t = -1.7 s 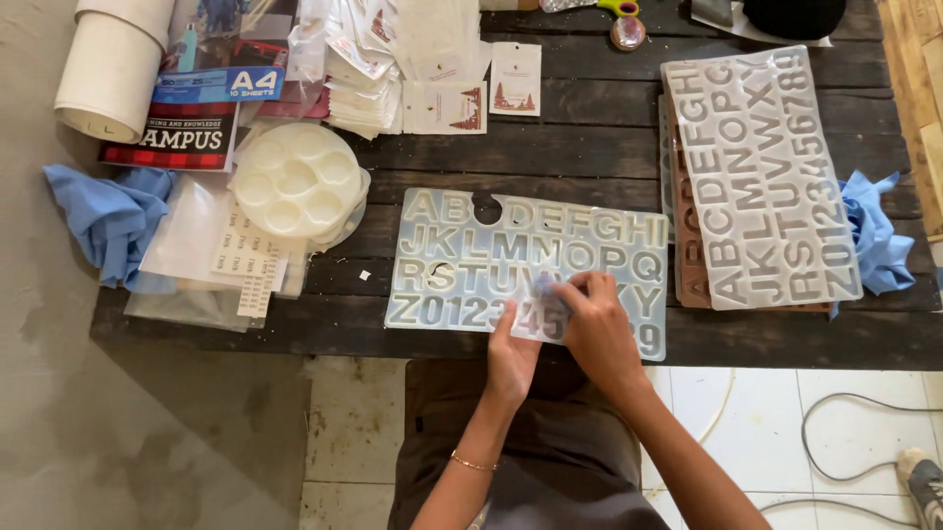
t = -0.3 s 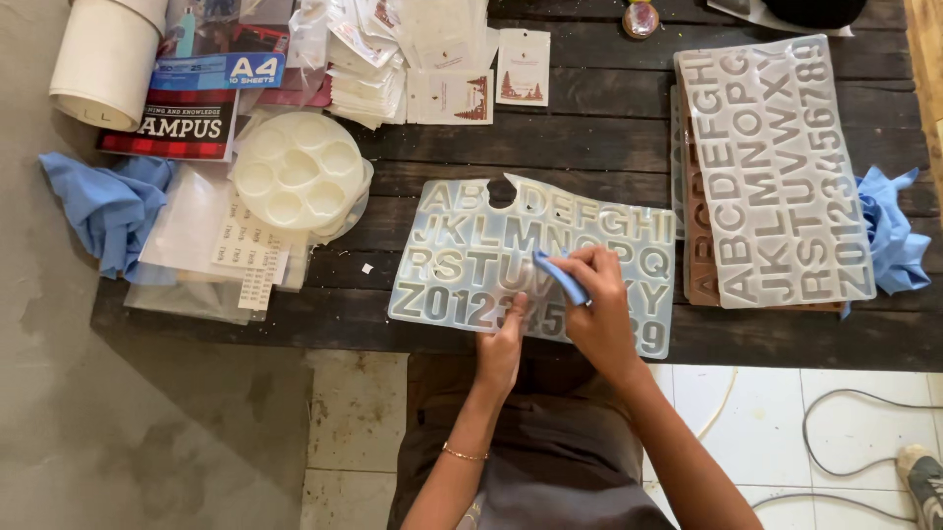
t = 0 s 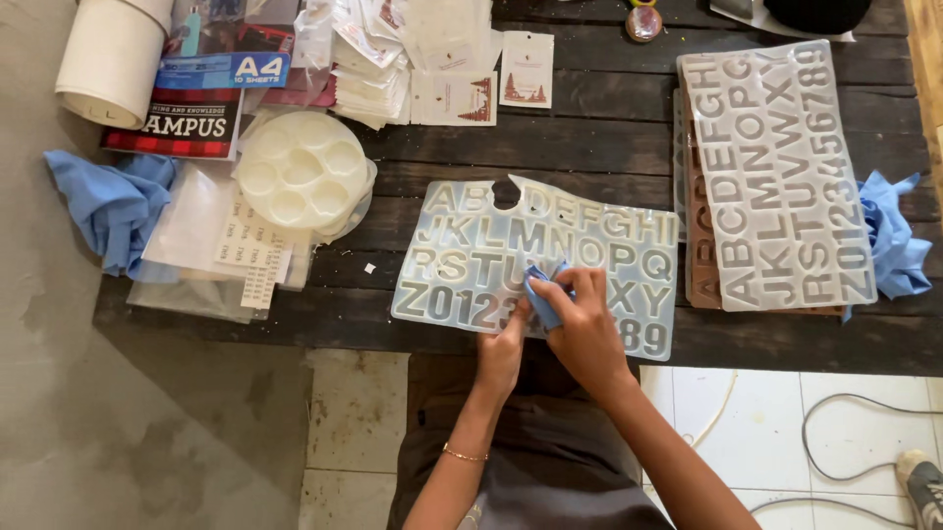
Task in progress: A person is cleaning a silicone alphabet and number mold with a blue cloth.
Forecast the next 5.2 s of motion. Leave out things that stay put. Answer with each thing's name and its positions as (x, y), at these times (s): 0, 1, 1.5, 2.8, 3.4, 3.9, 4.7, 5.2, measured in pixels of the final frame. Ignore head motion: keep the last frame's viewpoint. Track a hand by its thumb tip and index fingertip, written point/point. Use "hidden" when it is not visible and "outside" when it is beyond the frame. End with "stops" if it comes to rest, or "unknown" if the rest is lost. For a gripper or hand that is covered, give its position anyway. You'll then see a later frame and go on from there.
translucent alphabet mold with torn edge: (536, 268) (542, 248) (541, 239) (543, 234) (543, 234) (540, 233) (521, 244) (536, 239)
small blue cloth: (542, 294) (602, 288) (568, 296) (535, 259) (546, 244) (537, 247) (560, 294) (565, 253)
left hand: (530, 301)/(513, 276) (557, 294)/(548, 269) (539, 284)/(534, 261) (532, 259)/(519, 232) (540, 250)/(521, 222) (537, 262)/(522, 237) (445, 257)/(448, 247) (476, 255)/(456, 236)
right hand: (564, 311)/(535, 283) (601, 287)/(586, 256) (572, 288)/(555, 274) (561, 272)/(527, 249) (564, 266)/(536, 229) (539, 246)/(541, 265) (576, 306)/(552, 269) (563, 254)/(540, 230)

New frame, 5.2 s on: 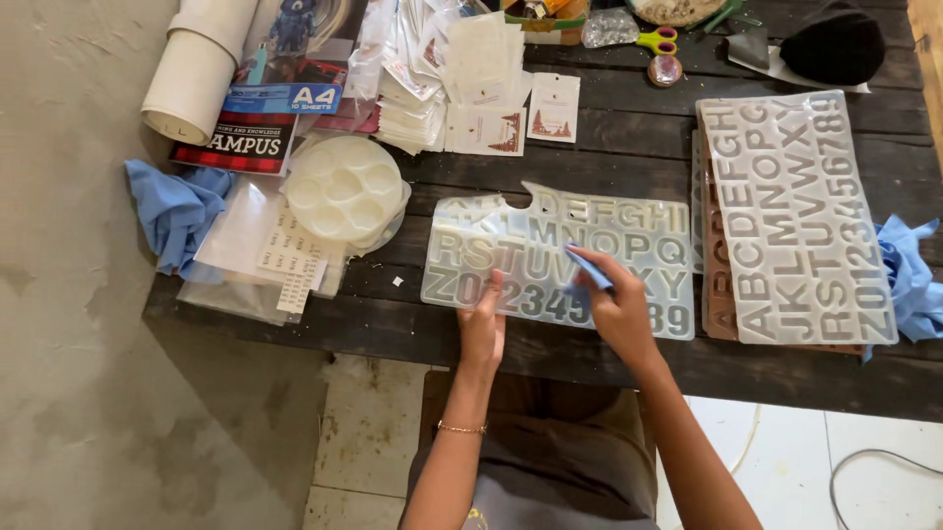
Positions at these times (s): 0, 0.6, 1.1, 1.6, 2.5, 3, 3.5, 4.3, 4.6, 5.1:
small blue cloth: (588, 274) (531, 262) (544, 253) (543, 267) (565, 265) (547, 284) (548, 262) (498, 249) (500, 271) (512, 277)
right hand: (586, 275)/(566, 250) (554, 279)/(518, 249) (562, 272)/(549, 273) (534, 268)/(520, 245) (554, 258)/(539, 251) (548, 289)/(532, 278) (536, 260)/(532, 238) (493, 247)/(476, 239) (510, 277)/(484, 256) (508, 288)/(501, 268)

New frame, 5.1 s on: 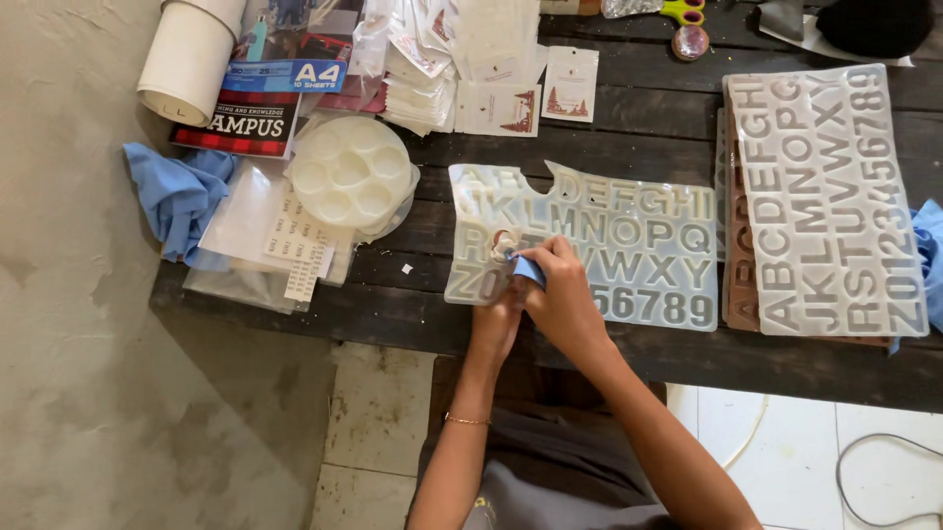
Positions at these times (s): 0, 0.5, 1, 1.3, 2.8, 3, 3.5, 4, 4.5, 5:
small blue cloth: (526, 269) (532, 280) (513, 271) (545, 278) (473, 262) (481, 273) (488, 249) (489, 243) (463, 255) (465, 270)
left hand: (528, 271)/(509, 244) (522, 261)/(514, 243) (529, 268)/(512, 241) (473, 267)/(473, 247) (445, 260)/(453, 239) (448, 257)/(455, 234) (446, 261)/(452, 236) (445, 260)/(457, 234) (443, 262)/(460, 241) (434, 258)/(453, 238)
right hand: (522, 281)/(515, 260) (530, 280)/(517, 262) (506, 264)/(492, 253) (550, 246)/(536, 258) (489, 269)/(475, 255) (498, 273)/(485, 273) (495, 261)/(475, 240) (480, 243)/(464, 230) (482, 259)/(454, 245) (480, 282)/(469, 266)

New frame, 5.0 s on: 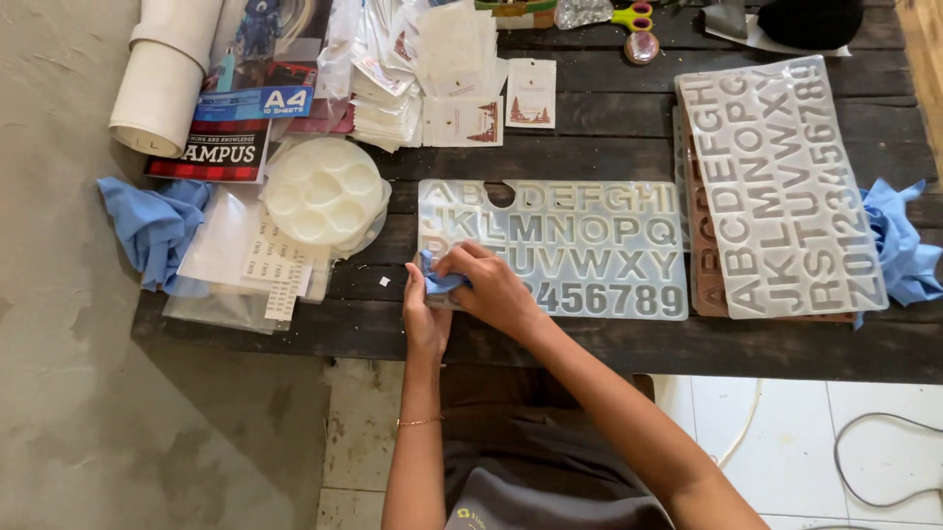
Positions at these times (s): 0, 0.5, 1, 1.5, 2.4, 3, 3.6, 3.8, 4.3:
small blue cloth: (439, 275) (542, 282) (806, 318) (675, 295) (681, 312) (691, 318) (707, 307) (676, 294) (671, 295)
left hand: (411, 267)/(429, 247) (423, 263)/(426, 246) (353, 273)/(400, 293) (604, 323)/(618, 323) (642, 341)/(672, 320) (642, 342)/(671, 320) (643, 348)/(671, 325) (653, 356)/(678, 320) (652, 352)/(678, 319)
right hand: (455, 287)/(443, 271) (563, 290)/(548, 257) (818, 295)/(813, 290) (699, 305)/(678, 293) (695, 331)/(684, 321) (678, 319)/(676, 320) (700, 306)/(697, 302) (691, 314)/(681, 296) (683, 307)/(679, 308)

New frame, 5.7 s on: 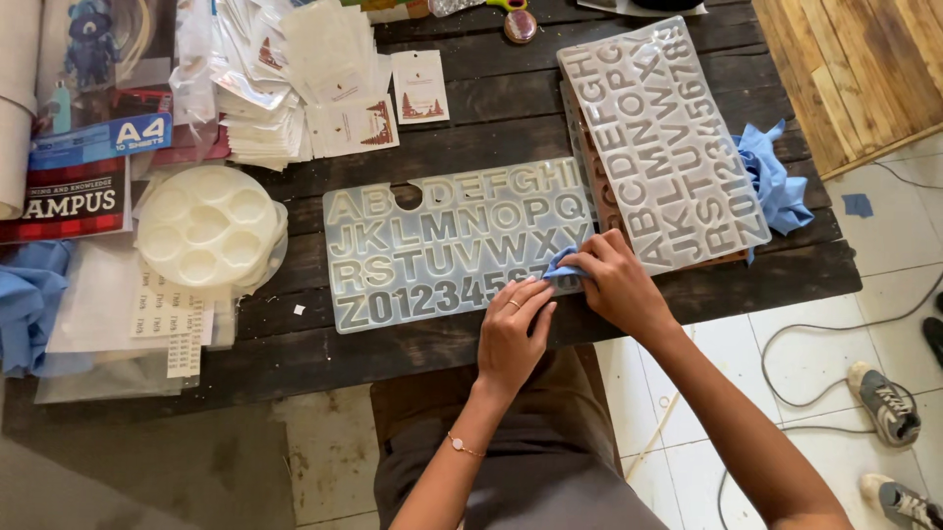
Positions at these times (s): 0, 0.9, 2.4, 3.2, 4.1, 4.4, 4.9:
small blue cloth: (561, 265) (568, 279) (579, 281) (568, 277) (532, 345) (546, 349) (569, 284)
left hand: (556, 303)/(554, 289) (545, 302)/(551, 290) (550, 299)/(555, 293) (548, 299)/(553, 293) (533, 333)/(528, 323) (538, 340)/(523, 348) (521, 324)/(529, 317)
right hand: (578, 271)/(566, 265) (579, 301)/(568, 285) (598, 285)/(582, 281) (568, 282)/(564, 269) (541, 332)/(546, 345) (538, 308)/(532, 331) (560, 276)/(562, 265)

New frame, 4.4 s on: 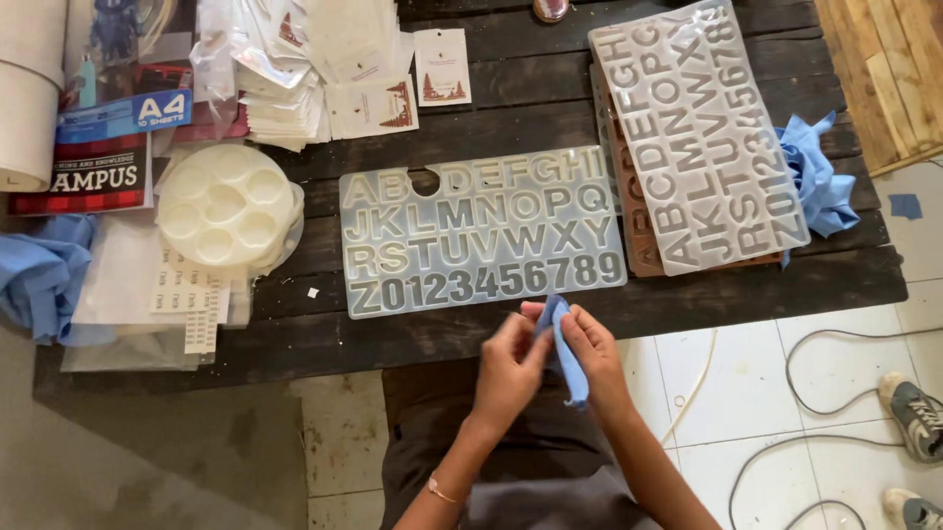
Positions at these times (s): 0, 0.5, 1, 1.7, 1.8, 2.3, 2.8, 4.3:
small blue cloth: (563, 346) (590, 279) (580, 273) (568, 265) (564, 273) (582, 287) (547, 342) (553, 352)
left hand: (555, 336)/(539, 343) (539, 319)/(547, 312) (544, 299)/(547, 282) (543, 295)/(548, 285) (543, 295)/(548, 285) (541, 298)/(543, 287) (523, 334)/(524, 321) (534, 336)/(538, 318)
right hand: (557, 304)/(550, 327) (582, 270)/(584, 259) (555, 257)/(557, 260) (569, 275)/(567, 271) (568, 283)/(565, 280) (568, 286)/(564, 275) (548, 333)/(546, 324) (536, 341)/(547, 319)

